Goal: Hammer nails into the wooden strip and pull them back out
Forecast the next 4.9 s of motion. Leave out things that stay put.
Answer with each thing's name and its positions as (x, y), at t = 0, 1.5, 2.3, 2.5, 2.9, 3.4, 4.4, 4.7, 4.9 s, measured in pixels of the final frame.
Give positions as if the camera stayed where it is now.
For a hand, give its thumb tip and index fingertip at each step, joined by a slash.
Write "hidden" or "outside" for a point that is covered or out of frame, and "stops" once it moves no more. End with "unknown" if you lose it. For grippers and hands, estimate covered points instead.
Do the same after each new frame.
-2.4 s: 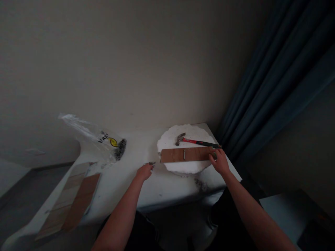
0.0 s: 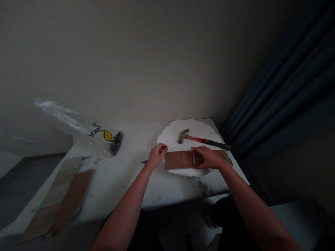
claw hammer with red and black handle: (200, 140) (200, 140) (200, 140) (200, 140) (201, 140) (201, 135) (193, 149) stops
right hand: (198, 168)/(192, 148) (207, 147)/(204, 139) (208, 143)/(207, 137) (207, 143)/(208, 140) (207, 142)/(208, 141) (209, 140)/(212, 137) (195, 153)/(201, 155) stops

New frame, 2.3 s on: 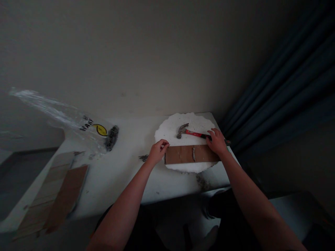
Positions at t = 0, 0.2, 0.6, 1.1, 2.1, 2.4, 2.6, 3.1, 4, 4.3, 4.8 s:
claw hammer with red and black handle: (199, 135) (200, 135) (200, 135) (201, 130) (192, 144) stops
right hand: (207, 139)/(207, 132) (206, 138)/(207, 135) (206, 138)/(208, 136) (210, 135)/(213, 133) (195, 149)/(200, 151) (196, 150)/(202, 152) (196, 151)/(201, 152) (195, 151)/(201, 152) (194, 152)/(198, 151) stops

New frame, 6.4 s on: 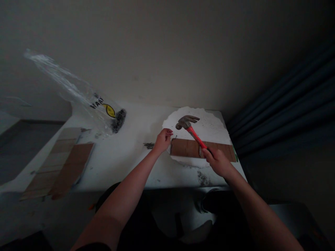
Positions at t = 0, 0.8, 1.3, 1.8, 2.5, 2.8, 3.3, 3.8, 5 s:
claw hammer with red and black handle: (199, 142) (196, 144) (196, 143) (199, 143) (198, 144) (195, 144) (193, 147) stops
left hand: (169, 138)/(172, 133) (176, 138)/(175, 138) (176, 138)/(175, 138) (177, 138)/(176, 139) (176, 139)/(175, 140) (176, 138)/(175, 140) (176, 138)/(174, 139) (173, 139)/(174, 137) (174, 145)/(173, 135)
right hand: (202, 150)/(204, 159) (199, 152)/(202, 160) (200, 151)/(203, 159) (201, 151)/(204, 160) (201, 152)/(203, 160) (198, 152)/(201, 160) (197, 153)/(199, 161) (196, 153)/(199, 161) (194, 154)/(197, 162)

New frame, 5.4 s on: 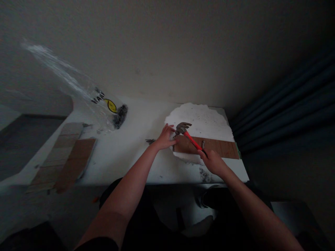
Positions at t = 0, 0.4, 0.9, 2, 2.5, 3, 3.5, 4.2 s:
claw hammer with red and black handle: (196, 144) (197, 144) (212, 136) (210, 137) (204, 136) stops
small metal nail: hidden hidden hidden hidden (153, 140) (159, 127) (181, 131) (182, 132)
left hand: (177, 142)/(176, 132) (177, 141)/(176, 133) (181, 156)/(182, 137) (152, 133)/(152, 133) (153, 141)/(152, 142) (160, 128)/(161, 128) (182, 131)/(183, 130) (181, 132)/(183, 131)
right hand: (198, 151)/(200, 158) (199, 150)/(201, 157) (215, 142)/(214, 149) (213, 142)/(211, 148) (208, 142)/(206, 148) (209, 142)/(207, 148) (210, 143)/(209, 150) (209, 144)/(209, 150)

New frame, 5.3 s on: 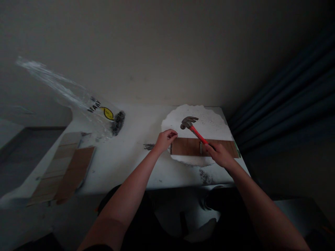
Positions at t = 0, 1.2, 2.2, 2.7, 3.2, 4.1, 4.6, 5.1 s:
claw hammer with red and black handle: (202, 139) (203, 139) (203, 140) (200, 140) (198, 142) (199, 142) (199, 141) (197, 145)
right hand: (205, 145)/(206, 153) (207, 144)/(207, 153) (206, 145)/(207, 154) (204, 147)/(205, 155) (202, 149)/(204, 157) (202, 150)/(203, 158) (202, 150)/(204, 158) (199, 151)/(202, 159)

